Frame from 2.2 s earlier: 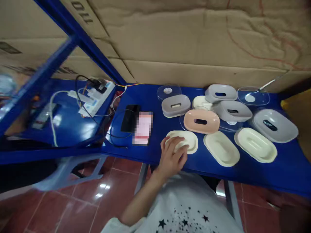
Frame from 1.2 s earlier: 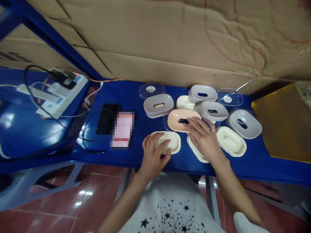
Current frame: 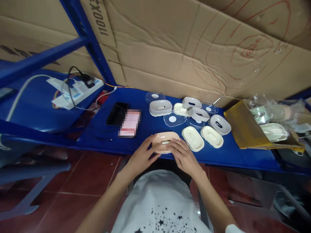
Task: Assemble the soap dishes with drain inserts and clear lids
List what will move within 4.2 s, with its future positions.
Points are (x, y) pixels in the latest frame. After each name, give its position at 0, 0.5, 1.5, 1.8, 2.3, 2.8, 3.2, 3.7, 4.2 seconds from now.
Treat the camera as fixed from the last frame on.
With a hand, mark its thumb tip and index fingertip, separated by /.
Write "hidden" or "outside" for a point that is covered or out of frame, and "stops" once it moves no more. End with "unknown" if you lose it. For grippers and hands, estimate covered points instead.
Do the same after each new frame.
pink drain insert: (166, 142) (168, 137) (167, 137) (167, 137) (167, 135) (161, 124) (157, 120) (156, 112) (155, 109)
gray drain insert: (161, 107) (161, 107) (161, 107) (161, 107) (161, 107) (159, 107) (171, 108) (173, 131) (168, 139)
cream soap dish base: hidden hidden hidden hidden hidden hidden (165, 112) (165, 112) (171, 107)
clear lid with sticker: (174, 119) (173, 118) (167, 134) (166, 134) (166, 132) (160, 122) (156, 118) (156, 111) (155, 108)
left hand: (158, 153)/(161, 144) (161, 148)/(165, 142) (169, 148)/(165, 131) (163, 147)/(163, 133) (162, 142)/(165, 130) (161, 132)/(163, 123) (157, 126)/(159, 121) (156, 118)/(161, 112) (164, 145)/(167, 142)
right hand: (175, 153)/(165, 148) (181, 127)/(178, 124) (176, 146)/(171, 135) (176, 146)/(170, 134) (177, 144)/(172, 131) (170, 113)/(165, 106) (174, 112)/(172, 109) (180, 139)/(173, 136) (175, 117)/(174, 113)

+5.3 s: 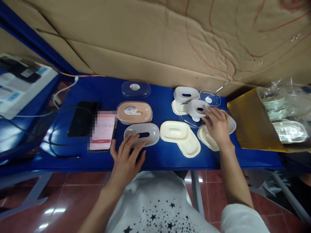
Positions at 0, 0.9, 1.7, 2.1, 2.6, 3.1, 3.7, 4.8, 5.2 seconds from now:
gray drain insert: (142, 135) (151, 139) (161, 142) (157, 143) (157, 145) (151, 146) (154, 143) stops
cream soap dish base: (174, 131) (167, 148) hidden hidden hidden hidden hidden hidden hidden
clear lid with sticker: (136, 89) (136, 89) (136, 89) (136, 89) (136, 89) (157, 95) (167, 118) (155, 142) (154, 143)
left hand: (142, 150)/(146, 142) (145, 153)/(149, 148) (153, 155)/(157, 150) (148, 153)/(153, 149) (149, 157)/(153, 153) (149, 159)/(152, 153) (146, 155)/(142, 141) (145, 155)/(147, 140) (144, 156)/(145, 138)
right hand: (205, 118)/(203, 110) (174, 161)/(169, 159) (171, 158)/(168, 150) (170, 156)/(162, 150) (160, 99)/(147, 89) (158, 106)/(158, 96) (172, 132)/(173, 118) (164, 156)/(155, 148) (166, 154)/(152, 153)

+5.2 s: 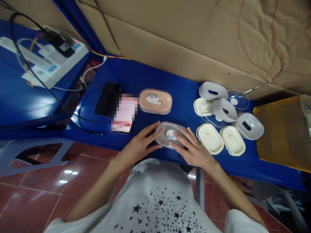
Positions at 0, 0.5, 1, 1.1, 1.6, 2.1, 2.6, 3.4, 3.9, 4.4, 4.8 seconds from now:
gray drain insert: (171, 135) (172, 134) (171, 115) (166, 98) stops
gray drain insert: (225, 110) (225, 110) (225, 110) (225, 110) (226, 110) (192, 141) (183, 144) (188, 143) (186, 141) (181, 121) (177, 118)
cream soap dish base: (210, 138) (210, 138) (203, 139) (196, 141) (189, 143) (180, 142) hidden hidden hidden hidden hidden
cream soap dish base: (203, 107) (203, 107) (203, 107) (203, 107) (203, 107) (203, 107) (203, 107) (203, 107) (203, 107) (207, 108) (197, 163)
clear lid with sticker: (171, 135) (172, 133) (172, 113) (166, 95) stops
clear lid with sticker: (214, 121) (214, 121) (214, 121) (214, 121) (214, 121) (214, 121) (214, 121) (190, 143) (188, 141) (183, 121) (180, 117)
left hand: (160, 145)/(165, 128) (164, 146)/(169, 135) (169, 133)/(177, 128) (179, 145)/(188, 142) (176, 151)/(182, 147) (178, 155)/(185, 146) (172, 154)/(179, 148) (180, 154)/(183, 138) (178, 151)/(182, 137) (173, 130)/(174, 118) (190, 154)/(196, 149)
right hand: (180, 148)/(168, 144) (178, 147)/(172, 137) (202, 152)/(198, 141) (206, 149)/(200, 137) (229, 128)/(232, 118) (197, 157)/(190, 151) (188, 161)/(179, 155) (195, 157)/(198, 143) (189, 155)/(191, 142) (207, 127)/(205, 115) (231, 145)/(227, 135)

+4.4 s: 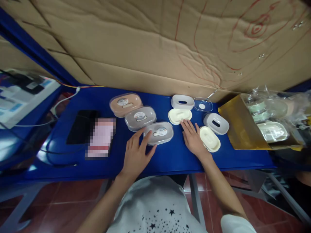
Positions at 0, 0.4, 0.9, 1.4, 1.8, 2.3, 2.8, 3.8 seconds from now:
gray drain insert: (217, 124) (217, 124) (214, 124) (182, 146) (169, 153) (169, 155) (171, 151) (167, 151)
cream soap dish base: (180, 116) (180, 168) (172, 161) (168, 153) hidden hidden hidden hidden
clear lid with sticker: hidden hidden hidden (212, 119) (212, 119) (213, 119) (212, 128) (168, 150)
left hand: (153, 143)/(150, 131) (172, 162)/(177, 155) (163, 169)/(162, 165) (166, 164)/(166, 148) (160, 164)/(165, 154) (161, 166)/(163, 162) (165, 163)/(165, 158) (162, 166)/(161, 149)
right hand: (185, 132)/(180, 122) (206, 143)/(200, 135) (212, 134)/(211, 130) (192, 159)/(186, 150) (174, 169)/(164, 163) (214, 120)/(214, 112) (211, 132)/(212, 119) (173, 164)/(169, 147)

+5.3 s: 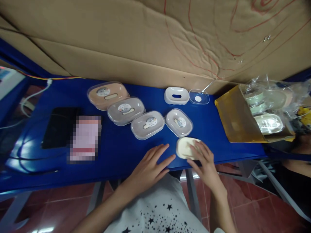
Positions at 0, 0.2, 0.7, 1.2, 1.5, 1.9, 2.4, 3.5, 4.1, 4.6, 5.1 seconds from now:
gray drain insert: (176, 96) (176, 96) (192, 107) (162, 151) (162, 153) (164, 154) (165, 152) (164, 150) (166, 152) (165, 152) (204, 128)
cream soap dish base: (189, 148) (166, 156) (158, 156) hidden hidden hidden hidden hidden hidden hidden hidden
clear lid with sticker: (199, 97) (199, 97) (199, 97) (199, 97) (199, 97) (202, 100) (178, 177) (164, 149) (166, 152) (165, 152) (205, 128)
left hand: (166, 167)/(173, 157) (162, 166)/(164, 160) (152, 165)/(153, 150) (154, 165)/(158, 156) (155, 169)/(157, 157) (154, 165)/(160, 157) (167, 182)/(177, 172) (160, 165)/(161, 146) (160, 167)/(163, 151) (159, 166)/(162, 152) (150, 144)/(150, 127)
right hand: (193, 159)/(192, 147) (195, 132)/(189, 123) (196, 126)/(195, 116) (176, 163)/(167, 157) (177, 164)/(170, 159) (200, 112)/(197, 107) (195, 167)/(184, 160) (173, 160)/(170, 142) (175, 163)/(170, 148) (172, 165)/(168, 152) (206, 139)/(210, 127)

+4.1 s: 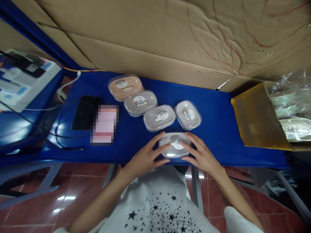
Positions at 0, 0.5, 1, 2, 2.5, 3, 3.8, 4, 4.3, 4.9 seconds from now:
pink drain insert: (126, 87) (126, 87) (126, 87) (126, 87) (126, 87) (126, 87) (140, 90) (143, 92) (142, 93) (140, 94)
gray drain insert: (141, 103) (141, 103) (141, 103) (141, 103) (154, 111) (160, 117) (159, 117) (159, 116) (163, 110) (185, 105)
gray drain insert: (159, 118) (159, 118) (159, 118) (159, 118) (159, 118) (159, 118) (159, 118) (159, 118) (159, 118) (180, 139)
gray drain insert: (188, 115) (188, 115) (188, 115) (188, 115) (188, 115) (188, 115) (188, 115) (188, 115) (188, 115) (195, 122)
gray drain insert: (175, 145) (174, 146) (216, 127) (222, 128) stops
clear lid with sticker: (140, 100) (140, 100) (140, 100) (140, 100) (151, 109) (166, 103) (170, 102) stops
clear lid with sticker: (161, 116) (161, 116) (162, 116) (178, 99) (174, 89) stops
clear lid with sticker: (189, 114) (189, 114) (189, 114) (210, 116) (209, 100) stops
clear lid with sticker: (176, 144) (175, 145) (218, 126) (219, 102) stops
left hand: (168, 159)/(172, 144) (167, 158)/(171, 145) (160, 136)/(161, 120) (178, 105)/(177, 98) (155, 110)/(154, 103) (136, 90)/(132, 76) (143, 104)/(145, 97) (143, 101)/(145, 95) (141, 99)/(143, 92) (182, 153)/(185, 145)
right hand: (183, 158)/(180, 142) (179, 160)/(177, 146) (218, 138)/(224, 126) (199, 118)/(202, 108) (184, 116)/(182, 103) (173, 117)/(170, 109) (161, 126)/(156, 120) (159, 126)/(154, 120) (166, 118)/(162, 113) (189, 119)/(189, 109)

